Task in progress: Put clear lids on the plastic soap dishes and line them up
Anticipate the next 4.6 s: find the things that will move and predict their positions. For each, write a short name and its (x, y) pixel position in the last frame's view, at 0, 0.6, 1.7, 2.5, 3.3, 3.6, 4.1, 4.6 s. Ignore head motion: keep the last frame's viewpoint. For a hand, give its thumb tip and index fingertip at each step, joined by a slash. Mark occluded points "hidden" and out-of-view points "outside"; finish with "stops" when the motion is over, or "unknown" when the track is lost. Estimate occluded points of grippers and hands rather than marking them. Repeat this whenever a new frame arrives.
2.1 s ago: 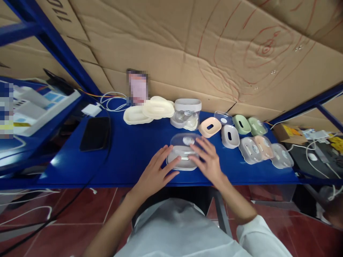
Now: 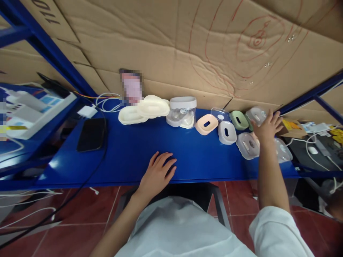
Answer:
peach slotted soap dish: (206, 124) (175, 150) (172, 151) (153, 150) (170, 147) (180, 140) (180, 139) (169, 154)
lavender slotted soap dish: (183, 102) (183, 102) (180, 101) (194, 149) (217, 146) stops
cream oval tray: (153, 108) (153, 108) (153, 108) (153, 108) (128, 144) (145, 155) (170, 164) (171, 165)
left hand: (173, 166)/(176, 161) (175, 169)/(180, 159) (169, 164)/(174, 160) (150, 164)/(152, 157) (127, 158)/(126, 152) (141, 169)/(142, 163) (160, 174)/(163, 162) (164, 168)/(172, 159)
right hand: (248, 118)/(264, 112) (187, 149)/(176, 141) (188, 104)/(189, 94) (202, 163)/(198, 158) (179, 167)/(173, 157) (195, 155)/(193, 142) (198, 153)/(189, 142) (176, 171)/(171, 162)

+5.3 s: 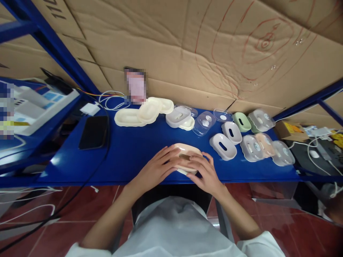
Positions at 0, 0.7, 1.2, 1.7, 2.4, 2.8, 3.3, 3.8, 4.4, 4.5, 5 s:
peach slotted soap dish: (185, 157) (178, 158) (178, 155) (177, 155) (175, 154) (177, 154) (247, 128) (272, 141) (276, 143) stops
cream oval tray: (150, 111) (150, 111) (150, 111) (150, 111) (150, 111) (150, 111) (150, 111) (150, 111) (150, 111) (150, 111) (157, 136)
clear lid with sticker: (205, 121) (206, 122) (194, 138) (180, 154) (176, 152) (178, 152) (248, 125) (273, 138) (277, 141) stops
clear lid with sticker: (201, 126) (201, 126) (201, 126) (201, 126) (201, 126) (201, 126) (201, 126) (201, 126) (198, 128) (197, 127) (200, 138)
left hand: (174, 167)/(183, 161) (172, 170)/(176, 163) (169, 165)/(175, 160) (169, 165)/(176, 156) (168, 163)/(168, 152) (169, 163)/(170, 151) (168, 163)/(169, 147) (170, 163)/(172, 153) (170, 163)/(174, 154) (169, 156)/(173, 145) (152, 147)/(149, 143)
right hand: (188, 172)/(186, 165) (202, 127)/(210, 117) (199, 148)/(200, 139) (181, 171)/(178, 154) (180, 168)/(173, 158) (181, 167)/(175, 156) (242, 138)/(250, 126) (265, 141)/(279, 136) (197, 140)/(198, 128) (190, 142)/(190, 130) (209, 149)/(210, 138)

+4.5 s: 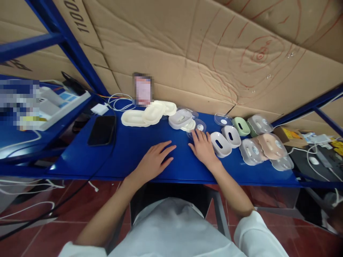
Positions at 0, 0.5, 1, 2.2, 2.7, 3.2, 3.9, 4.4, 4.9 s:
lavender slotted soap dish: (220, 144) (219, 140) (212, 144) (184, 162) (185, 162) (181, 167) (207, 134) (211, 127) (211, 127)
lavender slotted soap dish: (231, 136) (231, 136) (231, 136) (231, 136) (231, 136) (231, 136) (231, 136) (211, 155) (176, 160)
cream oval tray: (153, 114) (159, 136) (180, 165) (183, 167) hidden hidden hidden hidden hidden
clear lid with sticker: (197, 129) (201, 140) (201, 140) (201, 140) (184, 161) (181, 166) (207, 132) (211, 125) (211, 125)
left hand: (170, 155)/(174, 146) (155, 147)/(152, 143) (169, 174)/(169, 170) (172, 177)/(182, 171) (176, 174)/(183, 158) (174, 178)/(179, 159) (174, 169)/(178, 155) (178, 171)/(185, 160) (168, 171)/(173, 165)
right hand: (190, 143)/(191, 132) (208, 151)/(209, 140) (212, 157)/(209, 149) (189, 178)/(186, 164) (183, 178)/(182, 161) (180, 184)/(176, 169) (206, 142)/(214, 129) (215, 169)/(210, 161) (225, 129)/(223, 128)

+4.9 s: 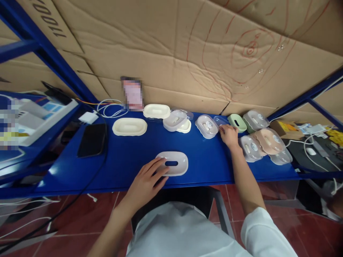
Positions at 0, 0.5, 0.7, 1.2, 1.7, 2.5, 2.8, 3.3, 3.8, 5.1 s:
lavender slotted soap dish: (172, 163) (174, 161) (173, 161) (172, 159) (155, 153) (167, 158) (172, 157) (179, 162) (179, 167) (230, 142)
lavender slotted soap dish: (175, 121) (175, 121) (175, 121) (175, 121) (175, 121) (175, 121) (175, 121) (175, 121) (175, 121) (188, 138)
cream oval tray: (184, 127) (184, 127) (184, 127) (179, 144) (187, 147) (168, 159) (172, 157) hidden hidden hidden
cream oval tray: (130, 127) (130, 127) (130, 127) (130, 127) (130, 127) (130, 127) (130, 127) (130, 127) (130, 127) (172, 162)
clear lid with sticker: (221, 121) (214, 148) (216, 148) (216, 148) (216, 148) (216, 148) (216, 148) (186, 155) (179, 164) (230, 140)
left hand: (165, 176)/(170, 168) (168, 175)/(172, 168) (167, 174)/(171, 167) (166, 173)/(169, 159) (151, 169)/(154, 163) (159, 175)/(164, 165) (164, 172)/(169, 164) (168, 175)/(170, 159) (170, 177)/(173, 166) (164, 178)/(181, 171)
right hand: (221, 126)/(219, 125) (221, 142)/(222, 138) (196, 137)/(192, 133) (186, 150)/(184, 150) (192, 161)/(187, 157) (176, 171)/(170, 164) (178, 170)/(173, 161) (196, 169)/(193, 156) (186, 179)/(180, 167) (192, 145)/(187, 140)

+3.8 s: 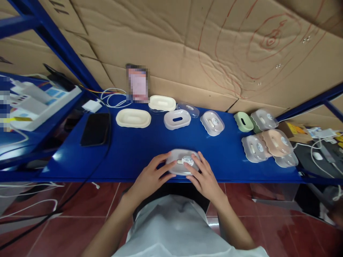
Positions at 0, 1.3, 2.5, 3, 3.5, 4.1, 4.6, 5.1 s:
lavender slotted soap dish: (182, 163) (236, 141) stops
lavender slotted soap dish: (177, 119) (195, 135) (178, 165) (177, 160) (178, 159) (178, 158) (194, 113) (194, 113)
cream oval tray: (133, 119) (175, 158) (178, 166) hidden hidden hidden hidden hidden
cream oval tray: (162, 104) (162, 104) (162, 104) (162, 104) (162, 104) (162, 104) (162, 103) (178, 152)
clear lid with sticker: (183, 161) (237, 139) stops
clear lid with sticker: (188, 111) (188, 111) (201, 143) (178, 157) (179, 157) (179, 156) (194, 111) (194, 111)
left hand: (173, 173)/(177, 162) (166, 174)/(184, 168) (169, 174)/(174, 160) (168, 171)/(175, 158) (168, 169)/(171, 155) (170, 169)/(174, 155) (164, 124)/(164, 109) (171, 162)/(181, 158)
right hand: (189, 175)/(183, 164) (197, 142)/(192, 136) (202, 155)/(200, 144) (190, 170)/(175, 167) (187, 168)/(177, 163) (189, 170)/(181, 161) (181, 152)/(176, 142) (188, 166)/(182, 157)

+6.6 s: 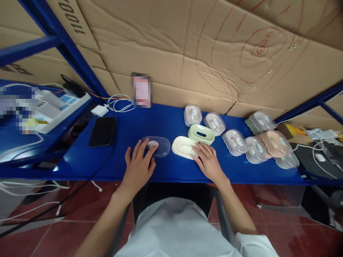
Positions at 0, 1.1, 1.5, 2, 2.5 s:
green slotted soap dish: (201, 134) (201, 136) (180, 154) (179, 155) (182, 157)
cream oval tray: (186, 148) (184, 153) (180, 163) (179, 156) (182, 165)
clear lid with sticker: (155, 146) (150, 139) (149, 140) (149, 139) (182, 154)
left hand: (152, 159)/(157, 147) (151, 151)/(152, 142) (175, 168)/(178, 160) (153, 150)/(151, 137) (178, 169)/(181, 154)
right hand: (193, 159)/(189, 148) (206, 149)/(204, 141) (191, 166)/(184, 158) (188, 170)/(184, 158) (190, 167)/(187, 153)

